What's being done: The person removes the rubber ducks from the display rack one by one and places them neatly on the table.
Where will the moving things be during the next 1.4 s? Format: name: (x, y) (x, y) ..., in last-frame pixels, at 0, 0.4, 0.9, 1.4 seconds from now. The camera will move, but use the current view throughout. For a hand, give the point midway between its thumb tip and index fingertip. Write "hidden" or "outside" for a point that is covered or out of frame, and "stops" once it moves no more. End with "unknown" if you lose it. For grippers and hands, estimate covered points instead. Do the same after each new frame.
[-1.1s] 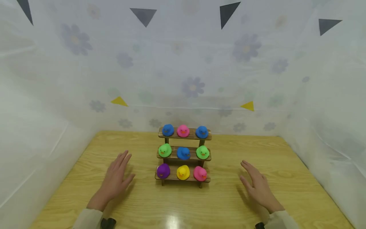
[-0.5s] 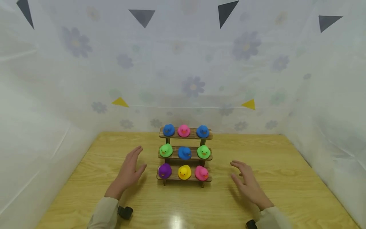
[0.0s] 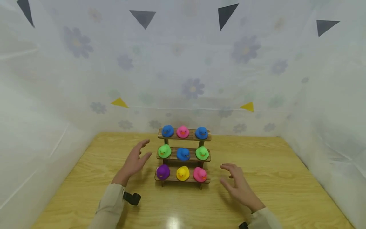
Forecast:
left hand: (152, 146) (156, 137) (162, 132) (166, 132)
right hand: (222, 173) (217, 174) (211, 173) (207, 174)

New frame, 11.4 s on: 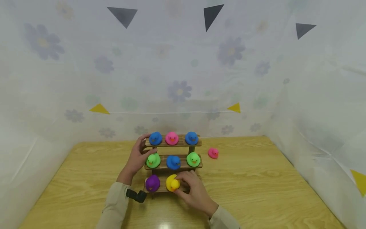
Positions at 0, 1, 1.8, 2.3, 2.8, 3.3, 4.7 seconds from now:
yellow rubber duck: (173, 183) (178, 184) (196, 180) (213, 169) (220, 166) (225, 161) (225, 155)
right hand: (175, 186) (180, 186) (199, 181) (215, 172) (223, 167) (228, 162) (228, 157)

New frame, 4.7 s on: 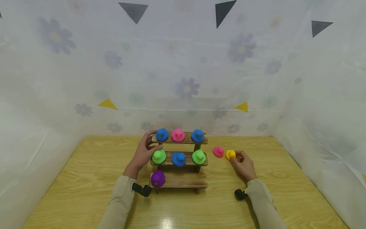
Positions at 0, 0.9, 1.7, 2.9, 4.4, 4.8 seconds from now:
right hand: (233, 156) (240, 157) (230, 152) (188, 181) (160, 179) (158, 179)

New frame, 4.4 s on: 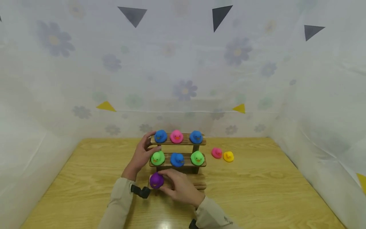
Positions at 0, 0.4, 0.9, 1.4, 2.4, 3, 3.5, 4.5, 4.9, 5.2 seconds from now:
purple rubber duck: (157, 181) (157, 180) (157, 181) (159, 183) (176, 183) (183, 180) (187, 178) (205, 176) (214, 170) (219, 166)
right hand: (160, 181) (157, 181) (156, 183) (159, 184) (176, 184) (184, 182) (189, 180) (206, 177) (215, 172) (220, 168)

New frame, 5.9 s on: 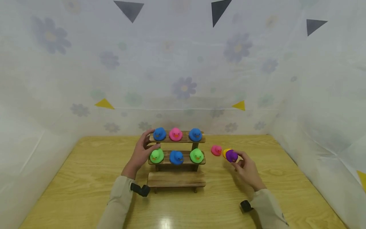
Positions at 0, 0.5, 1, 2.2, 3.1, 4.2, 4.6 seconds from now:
purple rubber duck: (232, 156) (239, 153) stops
right hand: (234, 158) (241, 155) (242, 153) (245, 153) (227, 149) (204, 157) (200, 157)

